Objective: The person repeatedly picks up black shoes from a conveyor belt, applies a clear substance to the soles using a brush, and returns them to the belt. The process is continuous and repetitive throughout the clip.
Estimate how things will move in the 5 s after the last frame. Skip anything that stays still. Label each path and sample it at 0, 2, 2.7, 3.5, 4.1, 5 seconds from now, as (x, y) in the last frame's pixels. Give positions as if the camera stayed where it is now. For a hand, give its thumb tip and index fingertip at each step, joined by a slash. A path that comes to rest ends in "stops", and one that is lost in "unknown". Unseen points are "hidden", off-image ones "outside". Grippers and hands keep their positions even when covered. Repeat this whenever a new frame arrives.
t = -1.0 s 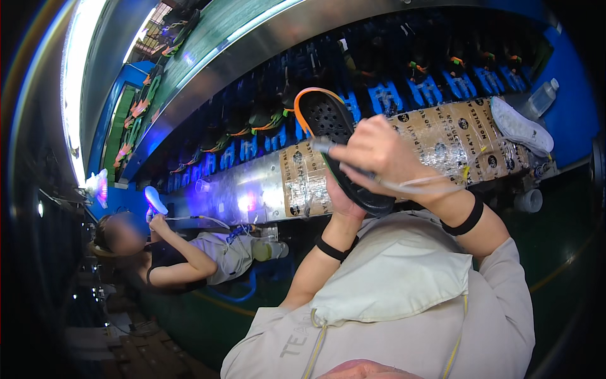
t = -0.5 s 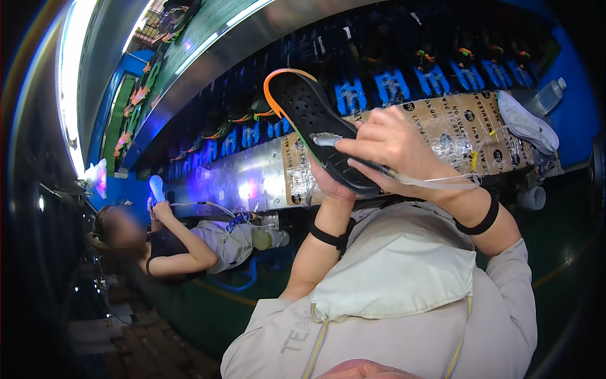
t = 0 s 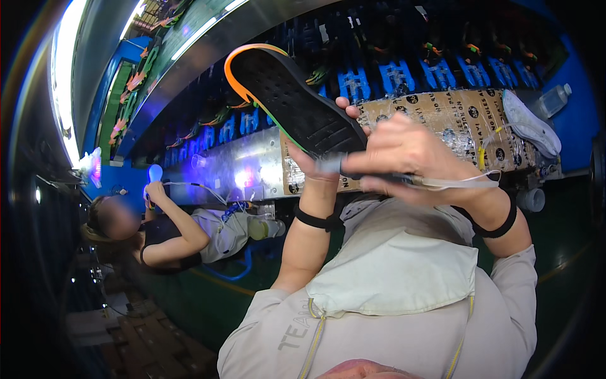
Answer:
black shoe with orange and green trim: (295, 109) (397, 94) (376, 119) (363, 109) (351, 133) outside
glue brush with clear tube: (367, 171) (412, 166) (406, 165) (433, 131) (449, 123) (450, 125)
left hand: (275, 124)/(319, 91) (347, 77)/(379, 86) (341, 114)/(380, 108) (345, 128)/(354, 100) (325, 143)/(360, 127) outside
right hand: (368, 190)/(348, 174) (412, 188)/(391, 171) (403, 169)/(387, 153) (425, 133)/(420, 124) (445, 126)/(446, 110) (445, 127)/(445, 112)

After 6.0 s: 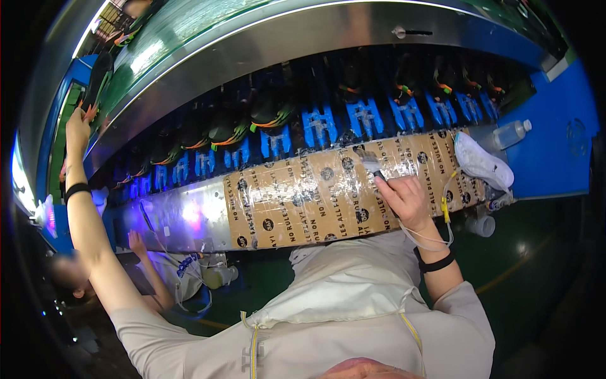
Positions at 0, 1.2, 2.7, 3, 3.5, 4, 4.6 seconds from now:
black shoe with orange and green trim: (97, 85) (318, 217) (332, 224) (330, 229) (301, 219) (257, 202) (229, 204)
glue brush with clear tube: (382, 179) (388, 186) (358, 185) (355, 186) (340, 231) (322, 259) (330, 257)
left hand: (86, 115)/(83, 120) (279, 191)/(321, 175) (288, 188)/(328, 171) (285, 188)/(326, 173) (255, 185)/(292, 167) (212, 188)/(263, 154) (174, 191)/(244, 143)
right hand: (386, 194)/(379, 178) (381, 188)/(373, 176) (343, 199)/(336, 181) (343, 203)/(331, 187) (330, 234)/(318, 221) (317, 261)/(302, 251) (320, 266)/(304, 253)

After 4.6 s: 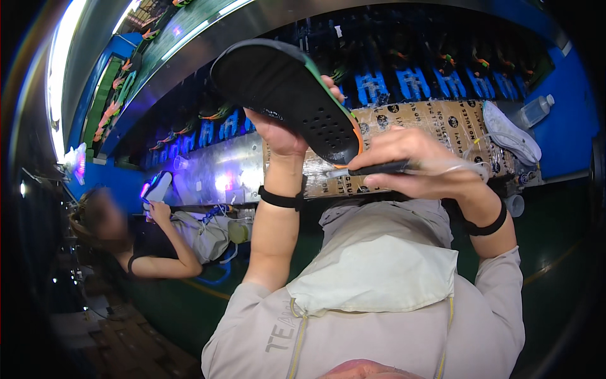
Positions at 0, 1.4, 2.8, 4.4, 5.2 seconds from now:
black shoe with orange and green trim: (292, 99) (303, 116) (346, 143) (294, 118) (282, 92)
glue brush with clear tube: (377, 169) (416, 127) (359, 111) (350, 190) (365, 178)
left hand: (233, 104)/(307, 65) (256, 108)/(296, 91) (320, 146)/(351, 130) (274, 135)/(320, 108) (244, 117)/(314, 85)
right hand: (366, 179)/(352, 162) (404, 135)/(397, 123) (347, 119)/(343, 104) (340, 188)/(322, 177) (361, 196)/(339, 183)

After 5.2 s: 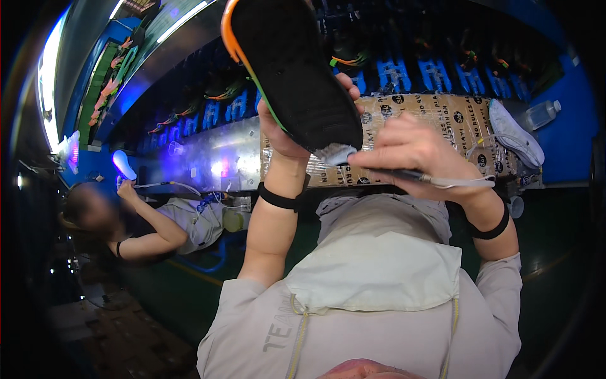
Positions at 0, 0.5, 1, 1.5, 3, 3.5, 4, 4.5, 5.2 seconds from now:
black shoe with orange and green trim: (294, 71) (374, 73) (395, 98) (385, 89) (326, 110) (325, 124) outside outside outside
glue brush with clear tube: (381, 168) (395, 161) (399, 184) (388, 187) (448, 108) (444, 128) (445, 128) (444, 131) (443, 134)
left hand: (250, 97)/(328, 66) (312, 72)/(360, 70) (351, 76)/(375, 85) (333, 76)/(364, 78) (303, 121)/(334, 99) (299, 128)/(334, 111) outside (169, 13)/(157, 9) (135, 70)/(130, 81)
right hand: (375, 186)/(354, 172) (393, 184)/(371, 169) (399, 190)/(372, 181) (378, 197)/(360, 179) (447, 114)/(442, 98) (441, 130)/(442, 118) (440, 126)/(439, 116) (439, 130)/(440, 118) (436, 132)/(439, 120)

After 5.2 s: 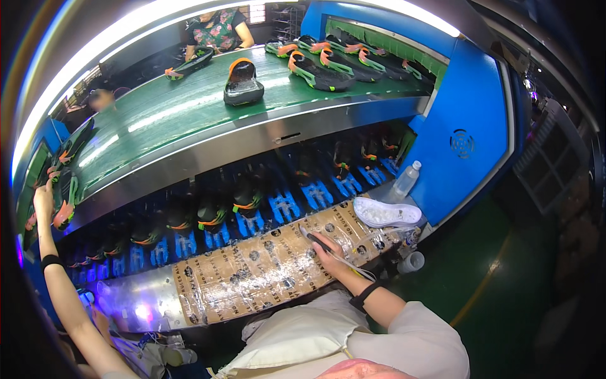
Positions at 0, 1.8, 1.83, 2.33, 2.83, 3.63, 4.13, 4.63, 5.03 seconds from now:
black shoe with orange and green trim: (45, 180) (257, 272) (257, 272) (246, 270) (251, 277) (196, 260) (184, 244) (238, 229) (251, 238)
glue brush with clear tube: (320, 244) (259, 249) (259, 249) (277, 283) (257, 250) (252, 286) (258, 283) stops
left hand: (61, 192)/(57, 202) (224, 268)/(253, 251) (224, 268)/(253, 251) (216, 265)/(244, 248) (217, 267)/(245, 252) (168, 260)/(209, 239) (145, 250)/(201, 221) (212, 203)/(240, 212) (249, 210)/(256, 229)
right hand: (314, 244)/(314, 234) (249, 253)/(246, 245) (249, 253)/(246, 245) (272, 286)/(264, 278) (252, 266)/(241, 256) (246, 298)/(234, 289) (251, 292)/(235, 282) (257, 291)/(239, 284) (258, 289)/(241, 283)

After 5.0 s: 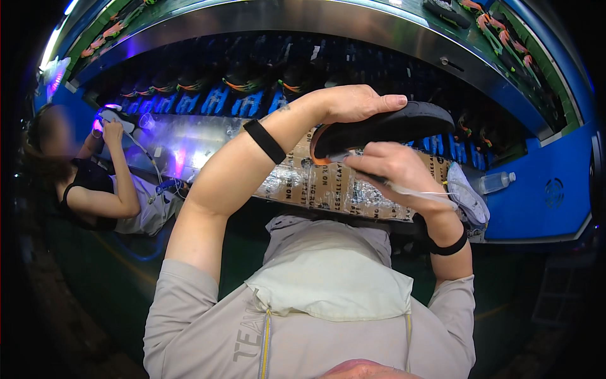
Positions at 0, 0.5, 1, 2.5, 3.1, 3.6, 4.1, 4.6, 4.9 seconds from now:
black shoe with orange and green trim: (381, 128) (296, 130) (325, 165) (316, 145) (296, 123) (286, 107) (294, 96) (286, 98) (300, 88)
glue brush with clear tube: (371, 173) (406, 158) (371, 146) (348, 139) (333, 153) (337, 173) (321, 164) (345, 173) (354, 179)
left hand: (405, 99)/(385, 126) (252, 107)/(296, 109) (302, 167)/(336, 169) (296, 143)/(328, 136) (270, 132)/(313, 124) (259, 118)/(313, 109) (265, 115)/(316, 105) (255, 107)/(320, 100) (263, 97)/(330, 98)
right hand: (361, 179)/(351, 162) (393, 161)/(391, 150) (358, 143)/(357, 138) (335, 142)/(337, 127) (323, 161)/(320, 143) (326, 186)/(317, 167) (319, 163)/(316, 146) (335, 193)/(326, 174) (344, 205)/(334, 184)

